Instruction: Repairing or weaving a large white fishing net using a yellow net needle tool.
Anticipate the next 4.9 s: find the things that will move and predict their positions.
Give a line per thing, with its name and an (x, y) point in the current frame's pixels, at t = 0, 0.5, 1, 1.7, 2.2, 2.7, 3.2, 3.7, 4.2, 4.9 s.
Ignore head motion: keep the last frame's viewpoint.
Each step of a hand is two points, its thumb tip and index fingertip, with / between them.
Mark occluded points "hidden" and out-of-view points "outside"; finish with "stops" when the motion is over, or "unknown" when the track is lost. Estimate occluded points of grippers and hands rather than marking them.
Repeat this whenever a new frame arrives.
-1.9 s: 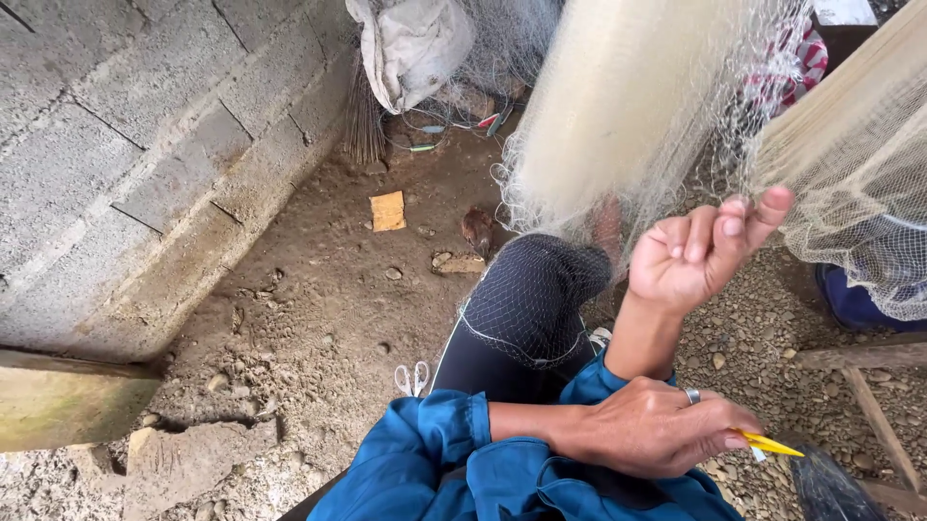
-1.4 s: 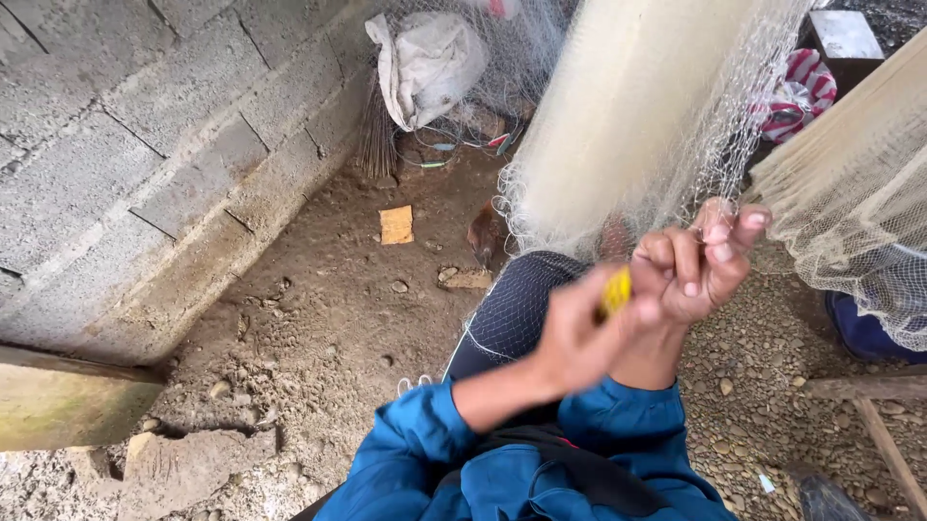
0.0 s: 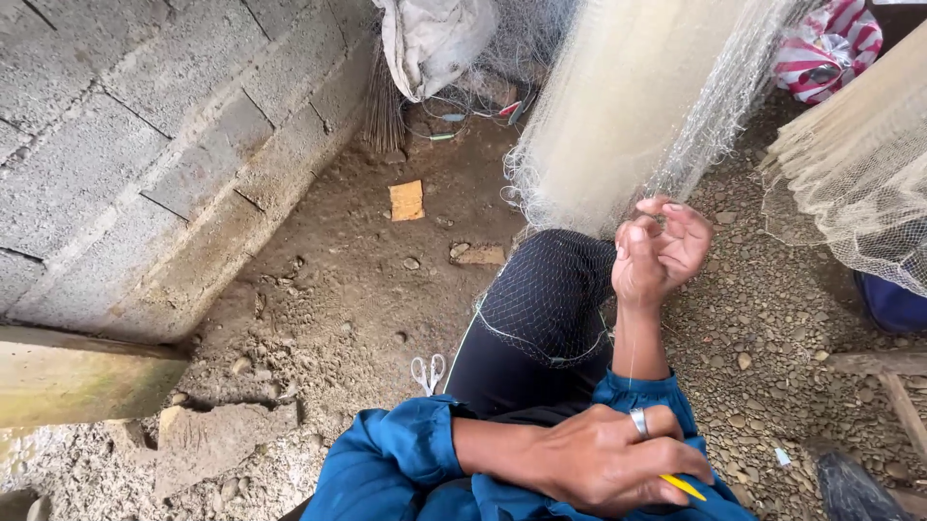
yellow net needle: (652, 472) (558, 156) (621, 153) (716, 372) (692, 393) (595, 212) (606, 198) (680, 183) (708, 202) (591, 173)
large white fishing net: (645, 109) (675, 95) (683, 97) (670, 110) (663, 108) (673, 98) (679, 93) (689, 83) (694, 86) (684, 99)
left hand: (677, 497)/(707, 468) (611, 158)/(603, 167) (664, 187)/(694, 183) (779, 422)/(763, 421) (735, 431)/(711, 437) (604, 219)/(618, 207) (611, 201)/(626, 194) (685, 180)/(687, 185) (683, 187)/(725, 186) (637, 201)/(638, 186)
right hand: (636, 226)/(670, 215) (624, 204)/(629, 200) (634, 202)/(632, 206) (640, 204)/(632, 197) (637, 201)/(633, 201) (660, 196)/(653, 198) (649, 203)/(645, 211) (633, 194)/(630, 201) (683, 195)/(662, 192) (657, 197)/(664, 198)

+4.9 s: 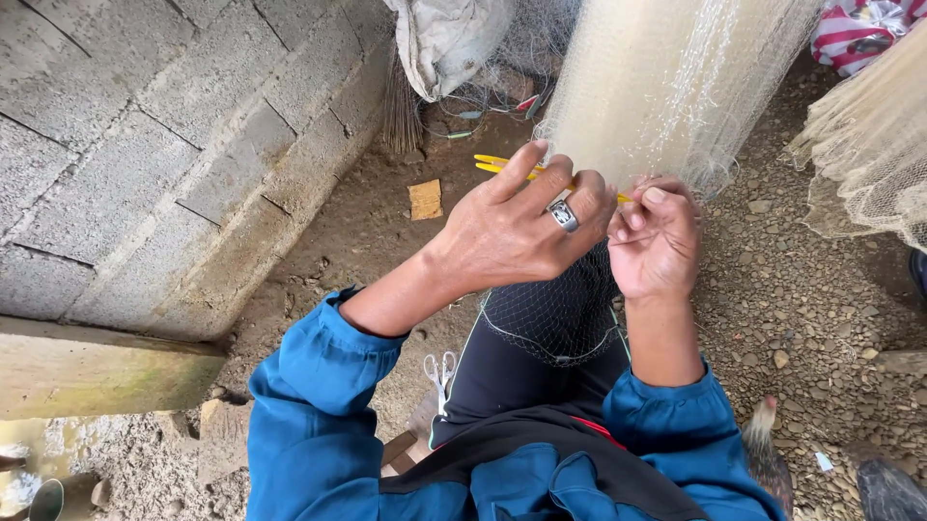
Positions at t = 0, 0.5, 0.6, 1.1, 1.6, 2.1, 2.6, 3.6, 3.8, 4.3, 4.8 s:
yellow net needle: (553, 179) (571, 242) (606, 256) (592, 388) (610, 426) (678, 454) (583, 136) (599, 405) (595, 409) (739, 443) (769, 501)
large white fishing net: (669, 94) (659, 97) (657, 96) (642, 102) (640, 104) (644, 106) (665, 97) (639, 110) stops
left hand: (599, 207)/(603, 190) (612, 280)/(605, 281) (625, 308)/(620, 311) (628, 408)/(616, 410) (648, 448)/(644, 452) (710, 493)/(753, 507) (628, 167)/(619, 162) (641, 434)/(625, 433) (636, 437)/(619, 432) (755, 448)/(788, 450) (819, 492)/outside
right hand: (646, 196)/(653, 197) (631, 204)/(626, 211) (634, 208)/(628, 209) (630, 216)/(635, 222) (631, 220)/(641, 214) (670, 208)/(658, 222) (668, 204)/(645, 216) (642, 216)/(628, 221) (643, 221)/(633, 226) (737, 228)/(743, 227) (821, 241)/(856, 233)

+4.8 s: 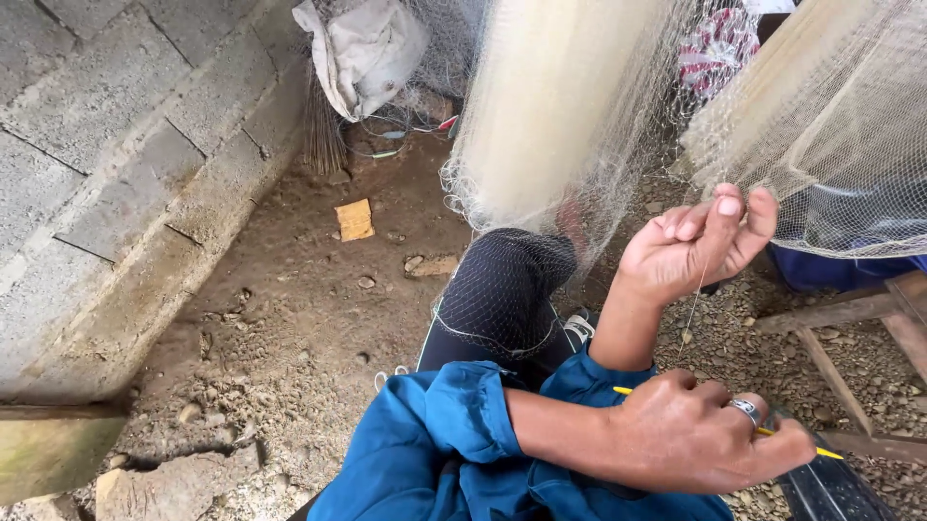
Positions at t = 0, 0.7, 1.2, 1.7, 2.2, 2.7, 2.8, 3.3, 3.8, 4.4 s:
yellow net needle: (727, 423) (751, 466) (751, 457) (754, 449) (509, 152) (531, 117) (526, 108) (540, 114) (580, 177) (652, 341)
large white fishing net: (572, 116) (546, 133) (549, 136) (545, 138) (586, 105) (614, 114) (617, 110) (616, 110) (594, 94) (584, 114)
left hand: (762, 405)/(775, 429) (781, 466)/(800, 482) (786, 453)/(806, 473) (788, 451)/(829, 482) (573, 171)/(563, 181) (549, 158)/(551, 160) (551, 141)/(548, 159) (536, 174)/(549, 163) (612, 202)/(628, 194) (690, 357)/(671, 355)
right hand: (728, 210)/(751, 201) (603, 244)/(622, 228) (602, 227)/(616, 213) (597, 228)/(611, 223) (565, 211)/(554, 216) (546, 200)/(536, 197) (542, 201)/(535, 199) (527, 190)/(520, 194) (541, 198)/(542, 193) (555, 195)/(549, 194)

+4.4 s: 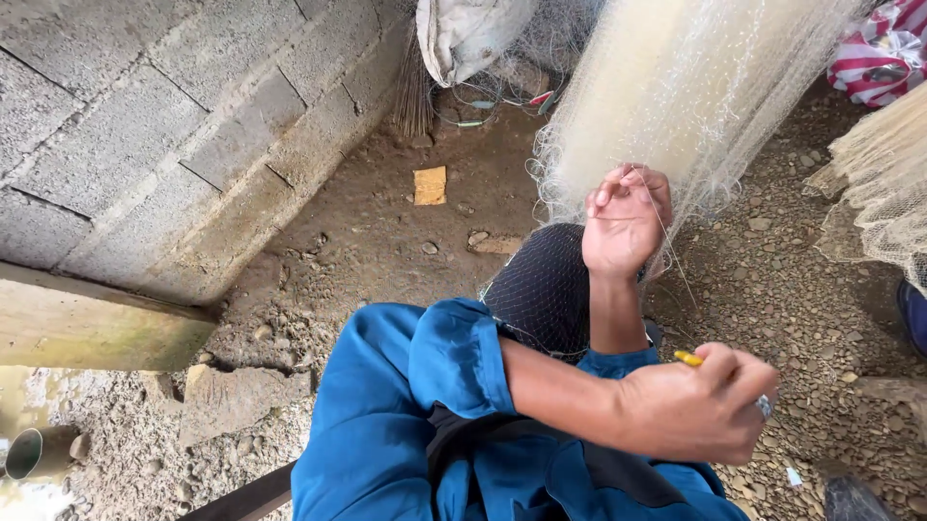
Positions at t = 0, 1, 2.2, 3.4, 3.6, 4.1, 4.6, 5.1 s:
yellow net needle: (710, 369) (581, 200) (686, 187) (629, 167) (605, 207) (590, 317) (611, 346) (541, 256)
large white fishing net: (688, 101) (686, 94) (731, 67) (709, 84) (703, 88) (691, 94) (683, 98) (666, 112)
left hand: (752, 398)/(729, 390) (569, 209)/(598, 189) (717, 202)/(698, 195) (657, 212)/(638, 209) (628, 247)/(634, 253) (611, 359)/(610, 365) (626, 380)/(623, 388) (538, 281)/(547, 259)
right hand: (635, 189)/(627, 187) (660, 194)/(661, 195) (679, 198)/(663, 243) (664, 198)/(665, 196) (656, 195)/(648, 199) (650, 195)/(645, 195) (643, 196)/(639, 200) (717, 184)/(715, 185)

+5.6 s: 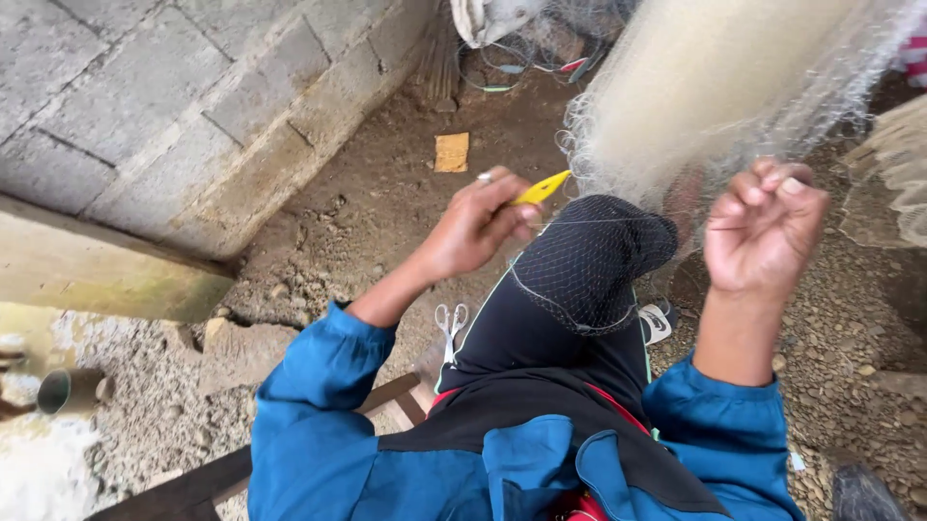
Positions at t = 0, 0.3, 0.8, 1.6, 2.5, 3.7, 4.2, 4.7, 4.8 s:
yellow net needle: (521, 200) (581, 341) (696, 411) (713, 100) (730, 216) (594, 390) (577, 362) (656, 438) (683, 463)
large white fishing net: (717, 87) (727, 91) (735, 79) (786, 69) (752, 58) (724, 86) (715, 93) stops
left hand: (534, 216)/(539, 215) (572, 336)/(598, 329) (721, 412)/(737, 398) (763, 123)/(762, 130) (741, 256)/(745, 269) (597, 402)/(628, 385) (587, 361)/(586, 357) (660, 437)/(647, 421) (678, 449)/(666, 440)
right hand: (779, 183)/(778, 186) (741, 176)/(744, 175) (782, 186)/(766, 178) (771, 185)/(748, 193) (750, 179)/(729, 183) (755, 205)/(733, 191) (742, 196)/(725, 187) (799, 218)/(807, 219) (852, 232)/(866, 228)

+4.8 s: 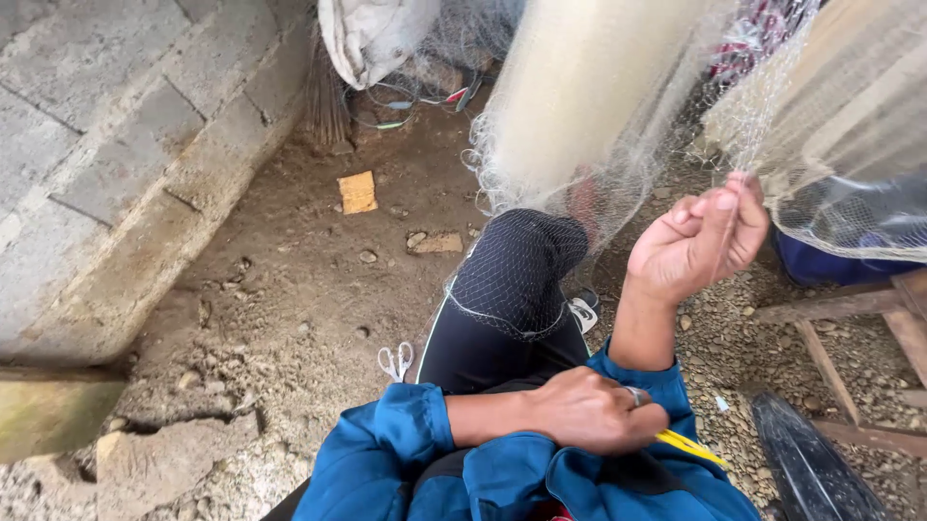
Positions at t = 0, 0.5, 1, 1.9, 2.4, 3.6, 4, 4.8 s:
yellow net needle: (652, 431) (718, 475) (726, 458) (661, 438) (606, 436) (509, 87) (492, 54) hidden
large white fishing net: (601, 104) (583, 108) (580, 107) (599, 77) (605, 83) (616, 106) (600, 99) (563, 88)
left hand: (645, 420)/(632, 415) (682, 460)/(689, 454) (686, 443)/(697, 439) (655, 450)/(644, 430) (610, 443)/(599, 420) (500, 141)/(515, 123) (477, 124)/(494, 109) (654, 496)/(720, 517)
right hand: (726, 199)/(734, 194) (751, 198)/(778, 197) (730, 188)/(779, 173) (615, 203)/(646, 180) (558, 174)/(585, 154) (502, 169)/(490, 190) (471, 146)/(467, 134) (531, 168)/(532, 163)

